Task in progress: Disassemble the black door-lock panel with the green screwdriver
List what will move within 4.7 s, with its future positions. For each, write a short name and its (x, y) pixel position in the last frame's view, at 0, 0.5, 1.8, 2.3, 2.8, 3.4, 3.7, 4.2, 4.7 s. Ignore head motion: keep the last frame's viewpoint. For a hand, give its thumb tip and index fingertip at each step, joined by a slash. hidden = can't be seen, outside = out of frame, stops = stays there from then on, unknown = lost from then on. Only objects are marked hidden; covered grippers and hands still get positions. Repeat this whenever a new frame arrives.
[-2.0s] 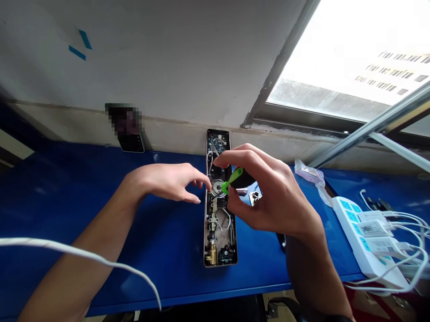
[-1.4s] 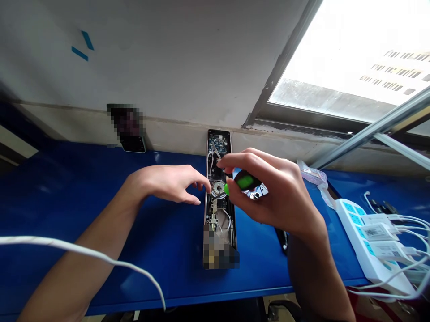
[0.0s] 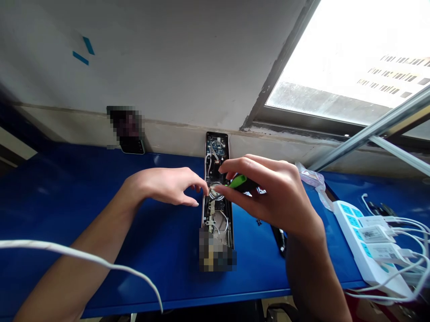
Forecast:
green and black screwdriver: (238, 182) (236, 184) (279, 181) (308, 191) (312, 189) (273, 170) (233, 181) (236, 188) (226, 193)
left hand: (198, 205)/(207, 197) (198, 205)/(208, 198) (217, 198)/(219, 205) (245, 212)/(247, 215) (248, 215)/(250, 219) (208, 193)/(212, 194) (199, 201)/(202, 203) (197, 198)/(197, 201) unknown
right hand: (226, 187)/(220, 175) (232, 189)/(218, 169) (275, 187)/(267, 168) (302, 194)/(292, 177) (306, 194)/(296, 177) (267, 178)/(265, 161) (227, 188)/(224, 181) (211, 193)/(226, 187) (215, 198)/(203, 186)

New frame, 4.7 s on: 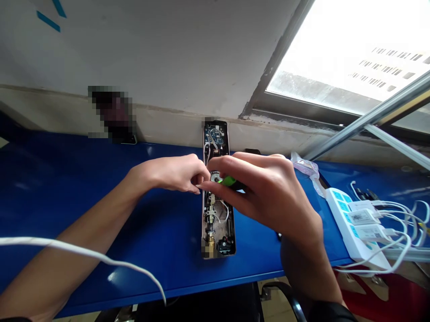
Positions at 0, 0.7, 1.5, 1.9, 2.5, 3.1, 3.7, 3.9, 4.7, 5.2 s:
green and black screwdriver: (230, 181) (228, 179) (231, 178) (231, 176) (232, 177) (254, 169) (308, 183) (317, 183) (318, 182) (310, 178)
right hand: (219, 187)/(205, 175) (223, 181)/(214, 177) (227, 182)/(217, 175) (226, 183)/(217, 175) (229, 181)/(213, 170) (247, 173)/(236, 162) (300, 187)/(289, 172) (309, 189)/(301, 172) (309, 190)/(303, 172) (301, 188)/(294, 171)

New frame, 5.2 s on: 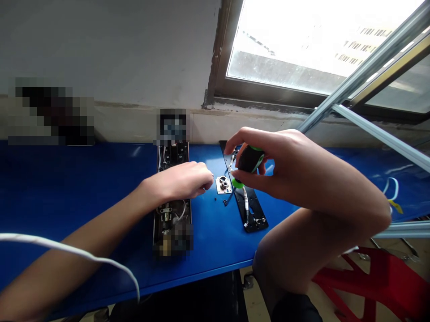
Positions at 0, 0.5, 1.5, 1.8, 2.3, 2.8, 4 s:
green and black screwdriver: (245, 165) (198, 154) (184, 163) (183, 169) (182, 170) (187, 165) (186, 167)
left hand: (202, 189)/(199, 195) (169, 180)/(171, 188) (167, 189)/(170, 193) (165, 188)/(168, 190) (163, 188)/(172, 187) (166, 187)/(169, 188) (168, 182)/(163, 189)
right hand: (237, 176)/(229, 159) (194, 162)/(186, 152) (171, 168)/(176, 169) (172, 171)/(160, 169) (176, 179)/(156, 162) (164, 176)/(174, 169) (169, 169)/(165, 156)

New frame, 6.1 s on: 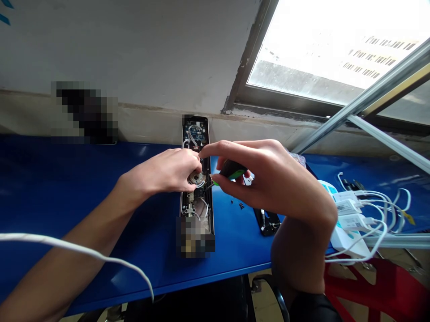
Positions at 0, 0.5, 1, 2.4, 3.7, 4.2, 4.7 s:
right hand: (221, 175)/(205, 166) (213, 184)/(199, 167) (216, 182)/(205, 174) (218, 175)/(210, 174) (213, 180)/(206, 170) (216, 176)/(207, 166) (217, 174)/(207, 166)

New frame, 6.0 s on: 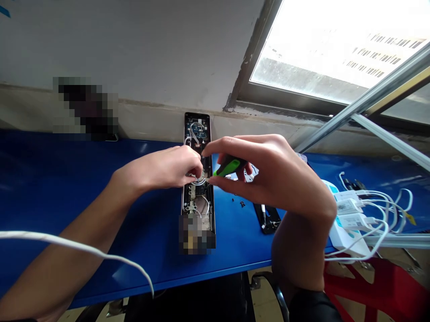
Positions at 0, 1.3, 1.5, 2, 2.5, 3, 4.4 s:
green and black screwdriver: (226, 168) (300, 170) (304, 170) (309, 167) (309, 168) (292, 161) (222, 200)
left hand: (199, 179)/(199, 185) (230, 191)/(225, 198) (229, 188)/(226, 197) (231, 192)/(229, 197) (233, 191)/(230, 198) (228, 187)/(227, 191) (194, 185)/(190, 186)
right hand: (217, 178)/(205, 160) (293, 174)/(278, 158) (296, 176)/(282, 159) (301, 175)/(286, 156) (299, 176)/(284, 157) (284, 168)/(270, 159) (217, 176)/(219, 180)

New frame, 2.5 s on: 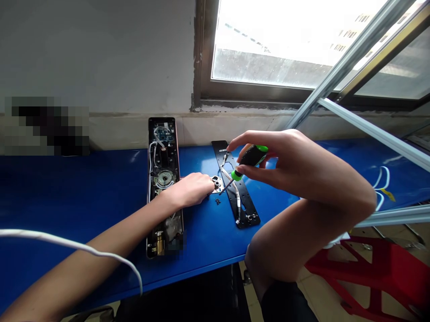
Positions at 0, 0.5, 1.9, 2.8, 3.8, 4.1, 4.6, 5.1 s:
green and black screwdriver: (247, 162) (230, 157) (188, 202) stops
left hand: (205, 191)/(203, 198) (195, 188)/(195, 192) (160, 190)/(155, 191) (157, 186)/(154, 193) (159, 186)/(156, 192) (157, 185)/(157, 191) (160, 184)/(157, 191) (159, 182)/(159, 188)
right hand: (241, 170)/(228, 153) (226, 164)/(215, 157) (180, 178)/(181, 182) (172, 185)/(168, 186) (173, 186)/(173, 190) stops

